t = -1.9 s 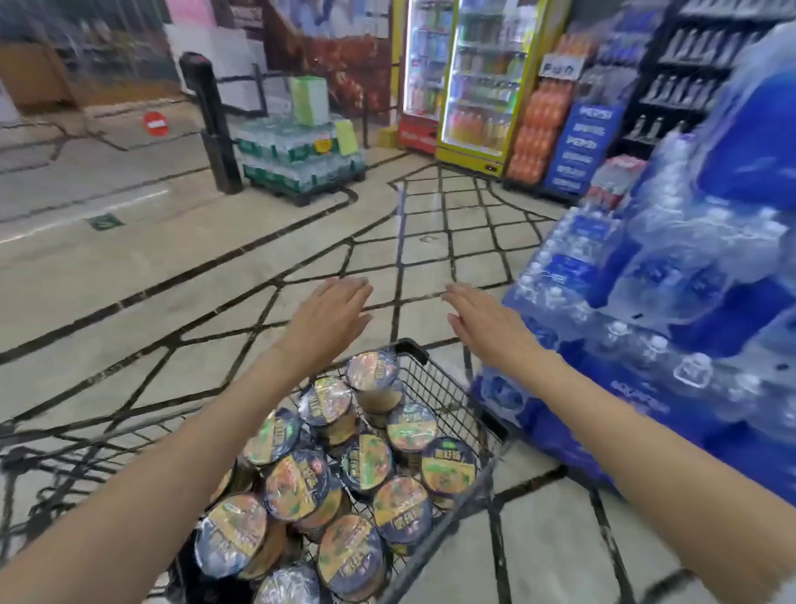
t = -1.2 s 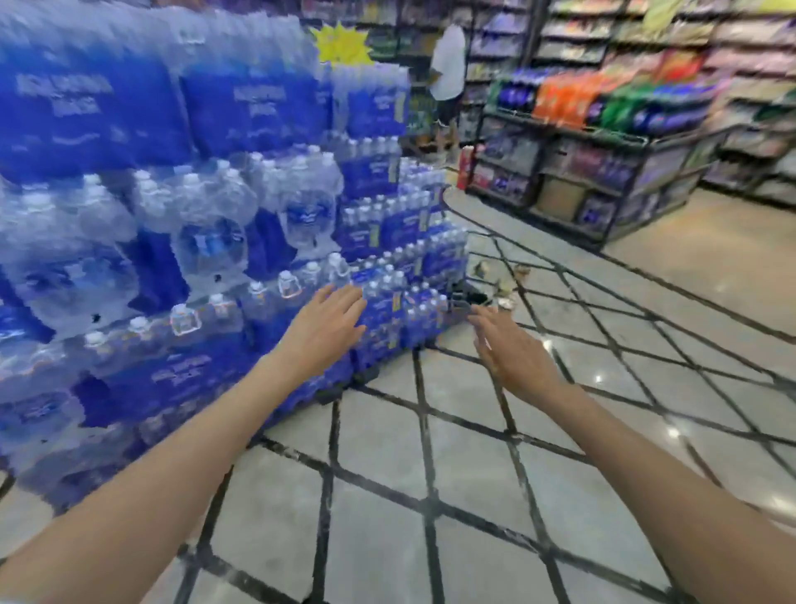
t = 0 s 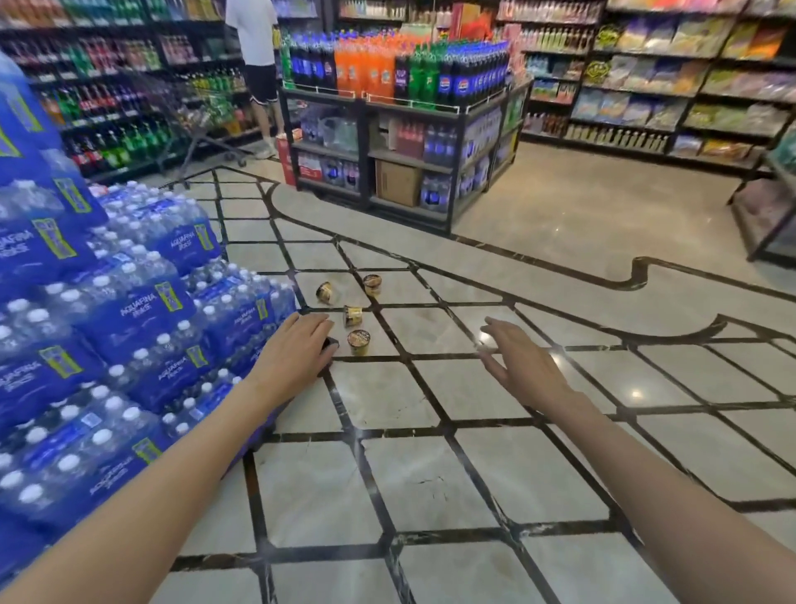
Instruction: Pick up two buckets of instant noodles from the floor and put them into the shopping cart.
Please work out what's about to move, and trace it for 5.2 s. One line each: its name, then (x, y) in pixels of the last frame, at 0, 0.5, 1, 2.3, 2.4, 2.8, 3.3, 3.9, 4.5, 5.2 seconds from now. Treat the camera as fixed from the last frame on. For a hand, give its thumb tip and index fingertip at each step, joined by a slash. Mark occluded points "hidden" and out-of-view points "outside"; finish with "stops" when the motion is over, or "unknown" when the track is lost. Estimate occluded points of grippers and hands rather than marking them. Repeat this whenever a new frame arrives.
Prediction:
yellow instant noodle bucket with dark lid: (326, 293) (326, 293) (326, 293) (326, 293) (326, 293) (324, 295) (328, 291) (326, 202) (330, 166) (316, 183)
yellow instant noodle bucket with dark lid: (372, 285) (372, 285) (372, 285) (372, 285) (372, 285) (371, 285) (369, 281) (355, 201) (364, 164) (322, 169)
left hand: (336, 343)/(330, 319) (373, 238)/(364, 229) (360, 209)/(355, 199) (333, 248)/(323, 249) (333, 260)/(322, 264) (333, 291)/(317, 303) (337, 286)/(324, 296) (336, 196)/(321, 207) (339, 161)/(323, 169) (325, 175)/(312, 189)
right hand: (481, 353)/(484, 328) (472, 243)/(472, 228) (436, 188)/(432, 181) (382, 248)/(379, 238) (382, 263)/(379, 251) (375, 290)/(374, 279) (369, 284)/(371, 278) (355, 195)/(354, 200) (364, 151)/(361, 165) (332, 156)/(316, 170)

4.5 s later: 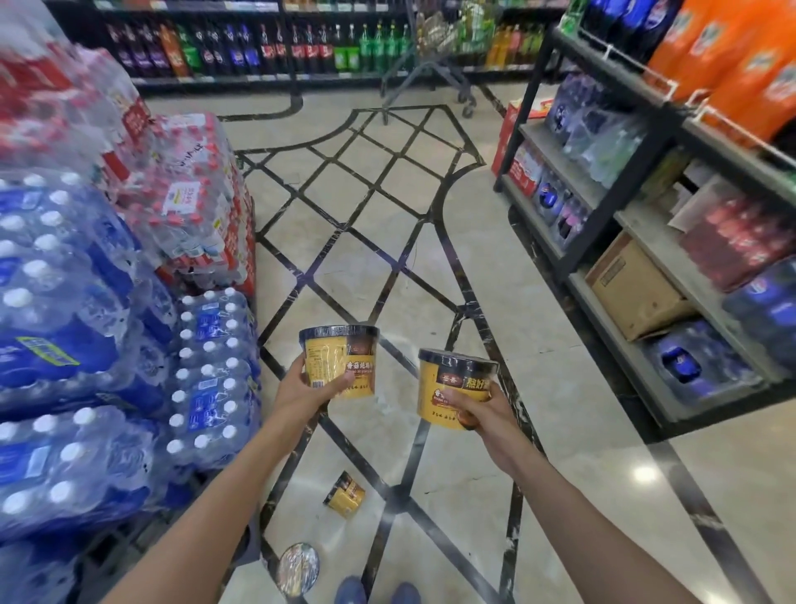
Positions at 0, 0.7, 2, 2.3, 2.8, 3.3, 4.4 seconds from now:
yellow instant noodle bucket with dark lid: (340, 360) (35, 573) hidden hidden hidden hidden hidden
yellow instant noodle bucket with dark lid: (455, 389) (224, 430) hidden hidden hidden hidden hidden
left hand: (354, 376)/(327, 353) (63, 579)/(18, 578) unknown
right hand: (442, 398)/(454, 376) (189, 477)/(214, 414) unknown

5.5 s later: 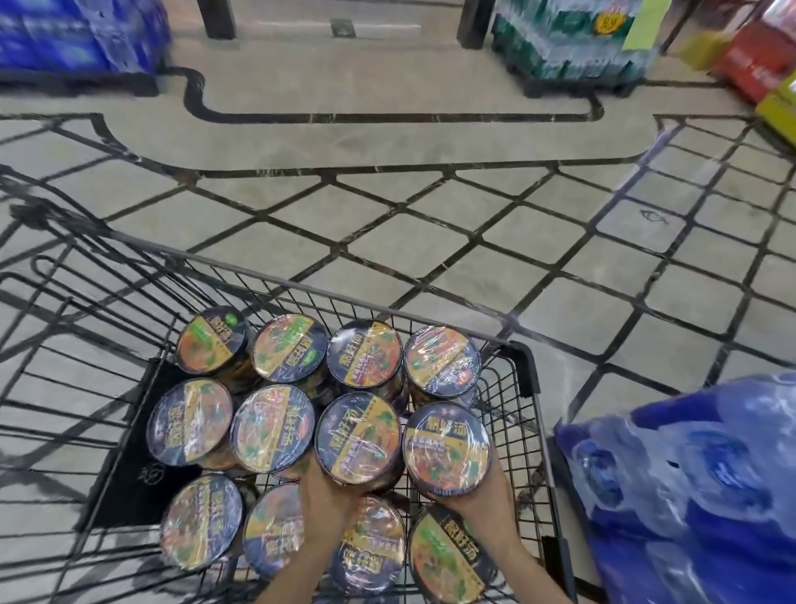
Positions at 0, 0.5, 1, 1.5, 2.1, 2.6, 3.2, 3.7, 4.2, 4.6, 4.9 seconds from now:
left hand: (385, 487)/(337, 447) (362, 479)/(315, 445) (367, 472)/(322, 434) (339, 474)/(326, 468) (395, 317)/(387, 272) (511, 411)/(513, 382) outside unknown
right hand: (422, 504)/(460, 437) (445, 502)/(468, 439) (445, 506)/(471, 437) (493, 447)/(505, 424) (523, 343)/(512, 314) (695, 510)/(677, 467) unknown

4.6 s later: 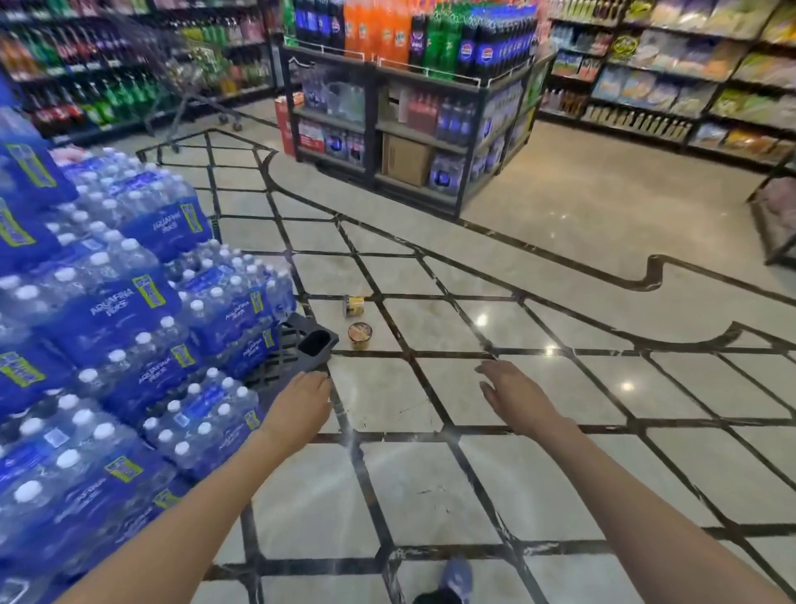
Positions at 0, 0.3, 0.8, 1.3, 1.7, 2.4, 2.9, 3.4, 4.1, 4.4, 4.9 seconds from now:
yellow instant noodle bucket with dark lid: (359, 335) (359, 335) (359, 335) (359, 335) (359, 335) (359, 335) (358, 336) (363, 316) (431, 196) (469, 188) (529, 204)
yellow instant noodle bucket with dark lid: (354, 305) (354, 305) (354, 305) (354, 305) (354, 305) (354, 305) (351, 311) (353, 296) (376, 192) (406, 184) (444, 182)
left hand: (310, 433)/(315, 409) (376, 324)/(372, 312) (382, 264)/(375, 259) (371, 245)/(358, 231) (353, 213)/(342, 209) (378, 315)/(359, 325) (370, 332)/(353, 343) (367, 305)/(362, 328) (424, 182)/(423, 211) (465, 170)/(464, 208) (523, 195)/(530, 215)
right hand: (484, 380)/(477, 363) (489, 295)/(483, 286) (453, 216)/(448, 216) (410, 178)/(399, 177) (365, 169)/(353, 169) (357, 275)/(350, 275) (357, 310)/(345, 305) (359, 294)/(348, 292) (392, 187)/(370, 190) (424, 171)/(397, 188) (469, 160)/(427, 199)

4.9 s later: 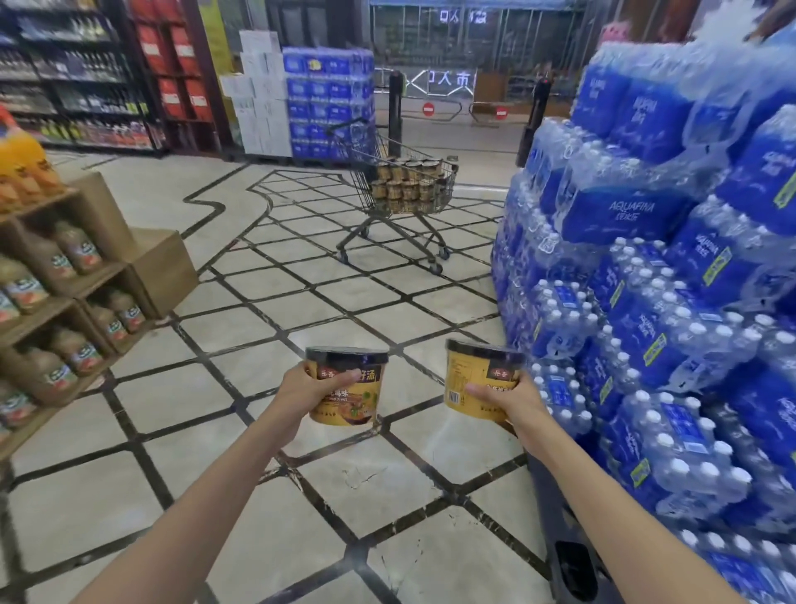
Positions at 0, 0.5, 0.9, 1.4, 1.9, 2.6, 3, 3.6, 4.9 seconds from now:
yellow instant noodle bucket with dark lid: (346, 385) (320, 262) (320, 207) (319, 165) (341, 148) (372, 130) (376, 134) (377, 158) (376, 168)
yellow instant noodle bucket with dark lid: (483, 380) (418, 276) (386, 213) (368, 177) (375, 157) (398, 139) (398, 142) (390, 161) (391, 166)
left hand: (360, 374)/(344, 367) (329, 252)/(320, 259) (327, 199)/(320, 212) (323, 156)/(320, 171) (347, 145)/(342, 149) (375, 128)/(371, 131) (378, 134)/(375, 138) (378, 158)/(373, 163) (375, 171)/(372, 169)
right hand: (467, 389)/(486, 365) (399, 279)/(424, 267) (369, 208)/(388, 211) (356, 176)/(371, 172) (365, 154)/(378, 157) (389, 138)/(402, 140) (391, 141)/(406, 142) (385, 160)/(392, 165) (388, 164)/(398, 170)

